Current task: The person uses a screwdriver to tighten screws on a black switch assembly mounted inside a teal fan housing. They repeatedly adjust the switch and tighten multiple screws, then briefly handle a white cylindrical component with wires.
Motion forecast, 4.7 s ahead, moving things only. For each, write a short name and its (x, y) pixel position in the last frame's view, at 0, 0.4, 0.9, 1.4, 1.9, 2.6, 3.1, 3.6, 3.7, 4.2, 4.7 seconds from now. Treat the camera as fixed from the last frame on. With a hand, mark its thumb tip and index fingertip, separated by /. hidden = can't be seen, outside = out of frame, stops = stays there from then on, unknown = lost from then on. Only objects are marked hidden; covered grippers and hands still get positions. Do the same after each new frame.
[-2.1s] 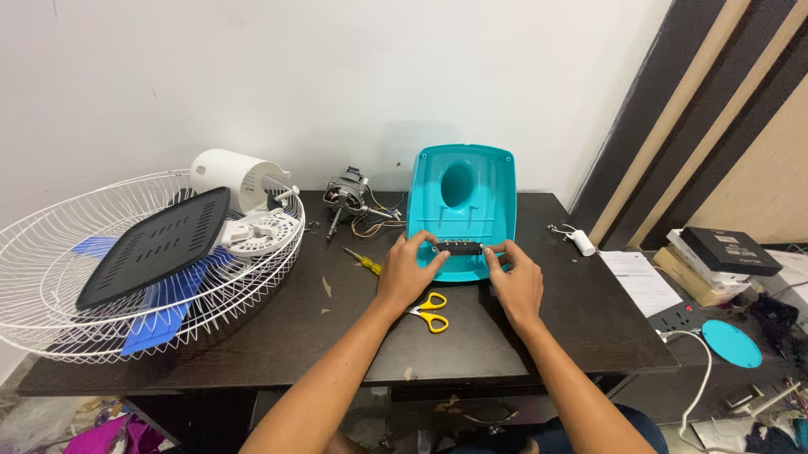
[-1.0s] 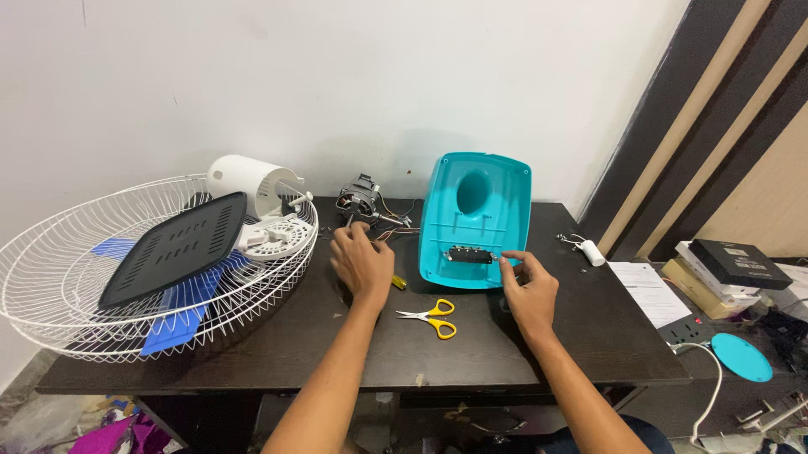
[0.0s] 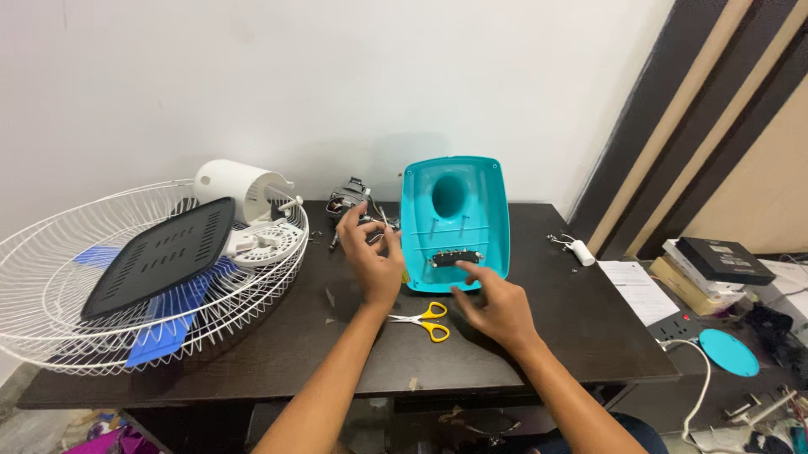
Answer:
yellow-handled screwdriver: (398, 256) (439, 295) (491, 269) (524, 267) (512, 259) (512, 258) (494, 267) (490, 268) (489, 268) (483, 264) (481, 262)
black switch assembly: (456, 257) (456, 257) (456, 257) (456, 257) (461, 255) (453, 254) (442, 245) stops
left hand: (389, 228)/(366, 203) (437, 254)/(429, 224) (439, 251)/(426, 230) (455, 269)/(448, 236) (449, 266)/(445, 247) (435, 264)/(435, 246) (425, 258)/(425, 239) (425, 258)/(428, 238) (425, 257)/(427, 238) (426, 254)/(424, 235) (435, 252)/(428, 230)
right hand: (456, 292)/(460, 264) (451, 298)/(442, 281) (488, 273)/(488, 256) (514, 262)/(519, 257) (512, 265)/(517, 253) (509, 264)/(515, 253) (496, 271)/(497, 261) (492, 275)/(493, 265) (491, 275)/(492, 264) (485, 271)/(484, 258) (482, 269)/(483, 258)

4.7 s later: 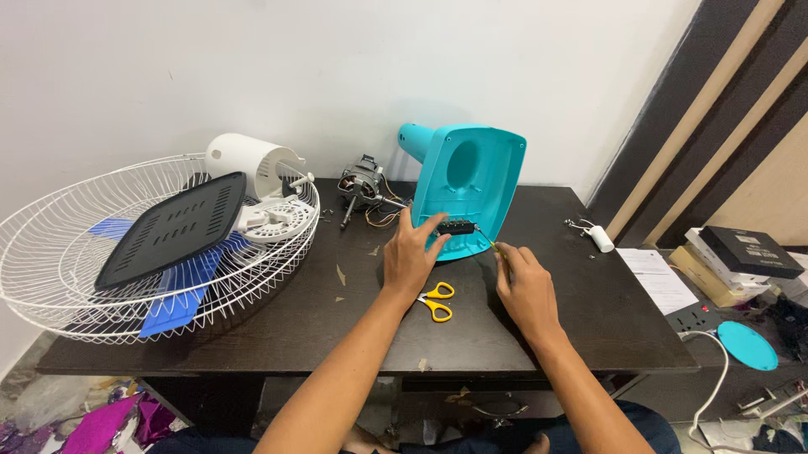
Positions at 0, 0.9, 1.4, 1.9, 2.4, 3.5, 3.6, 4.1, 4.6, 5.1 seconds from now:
right hand: (497, 258)/(498, 246) (497, 252)/(507, 252) (499, 256)/(509, 251) (501, 251)/(510, 252) (504, 253)/(511, 254) (505, 249)/(513, 258) (504, 249)/(511, 259) (503, 256)/(514, 252) (504, 250)/(509, 262) (504, 250)/(511, 251)

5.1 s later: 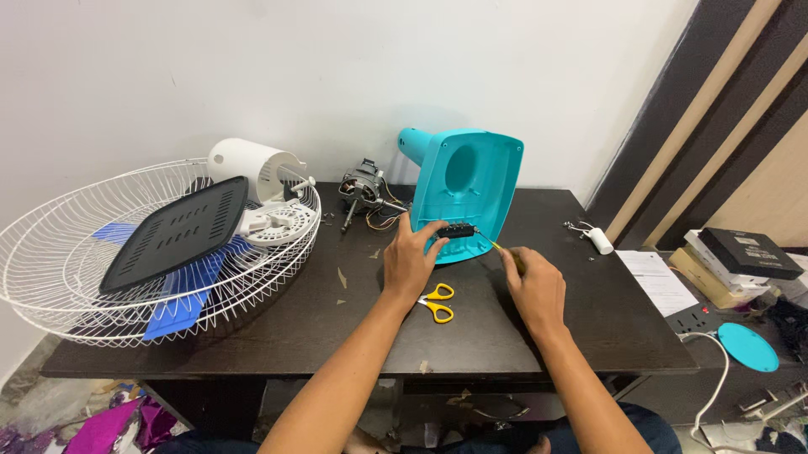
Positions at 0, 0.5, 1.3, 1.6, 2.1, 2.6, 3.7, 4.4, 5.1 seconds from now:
left hand: (446, 241)/(443, 224) (448, 243)/(443, 225) (448, 243)/(443, 225) (448, 243)/(444, 225) (448, 243)/(444, 225) (448, 243)/(445, 225) (448, 244)/(444, 225) (450, 236)/(413, 190) (449, 242)/(423, 214)

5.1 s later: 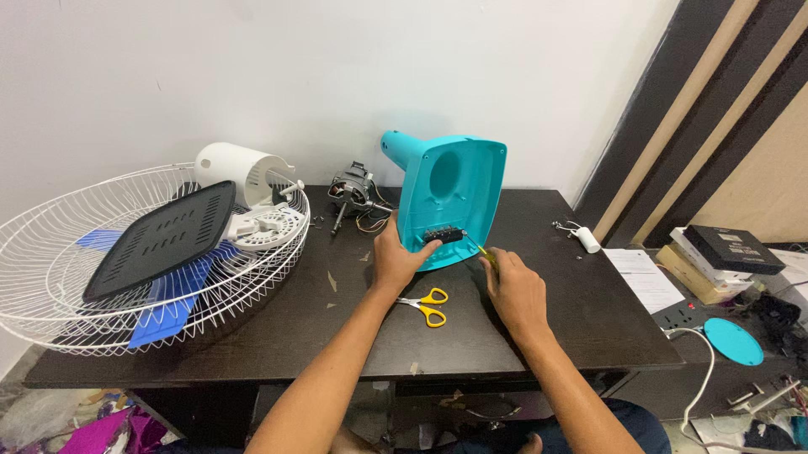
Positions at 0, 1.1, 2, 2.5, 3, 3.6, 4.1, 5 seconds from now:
teal fan base housing: (449, 199) (453, 200) (448, 175) (449, 172) (448, 177) (444, 184) (444, 189) (447, 198)
yellow-handled screwdriver: (485, 253) (483, 254) (481, 226) (480, 222) (479, 228) (476, 231) (485, 251) (487, 255)
black switch assembly: (443, 235) (444, 234) (442, 212) (443, 209) (441, 212) (439, 218) (443, 223) (450, 231)
left hand: (440, 242)/(413, 213) (439, 243)/(411, 209) (435, 218)/(414, 197) (435, 216)/(416, 196) (435, 219)/(417, 201) (434, 225)/(415, 206) (427, 229)/(412, 205) (422, 241)/(412, 203)
right hand: (481, 261)/(491, 252) (482, 259)/(493, 256) (480, 236)/(488, 226) (478, 232)/(485, 223) (476, 230)/(482, 230) (474, 230)/(482, 233) (486, 264)/(491, 257) (480, 262)/(482, 252)

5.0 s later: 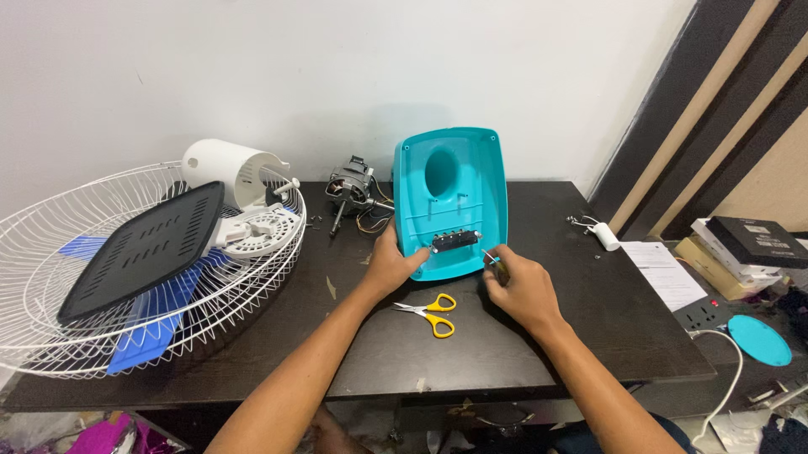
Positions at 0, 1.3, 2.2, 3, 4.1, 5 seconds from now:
yellow-handled screwdriver: (496, 266) (606, 254) (495, 255) (469, 257) stops
left hand: (424, 251)/(413, 209) (431, 250)/(418, 217) (433, 254)/(420, 214) (428, 249)/(416, 215) (433, 254)/(437, 221) (433, 257)/(429, 251)
right hand: (488, 273)/(491, 262) (591, 260)/(605, 262) (467, 257)/(466, 249) (456, 252)/(457, 245) (448, 250)/(449, 238) (446, 255)/(445, 245)

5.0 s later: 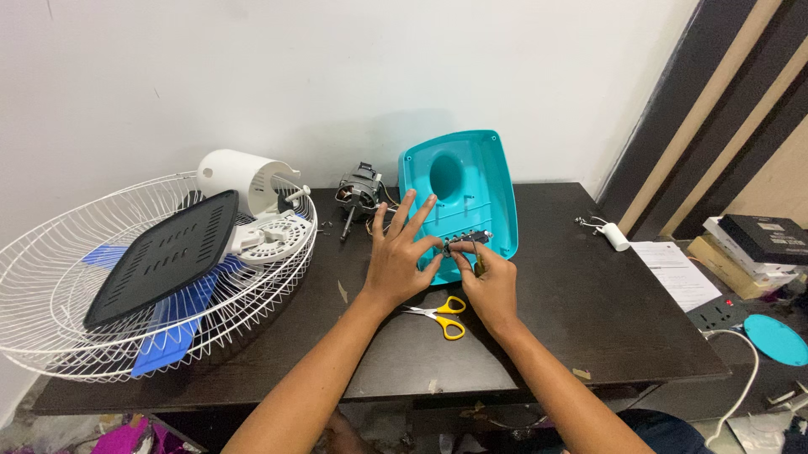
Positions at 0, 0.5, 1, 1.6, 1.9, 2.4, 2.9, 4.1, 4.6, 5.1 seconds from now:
right hand: (454, 257)/(453, 247) (480, 251)/(482, 242) (470, 247)/(473, 244) (470, 248)/(474, 245) (470, 247)/(473, 244) (471, 246)/(471, 238) (470, 244)/(473, 237) (449, 254)/(445, 246) stops

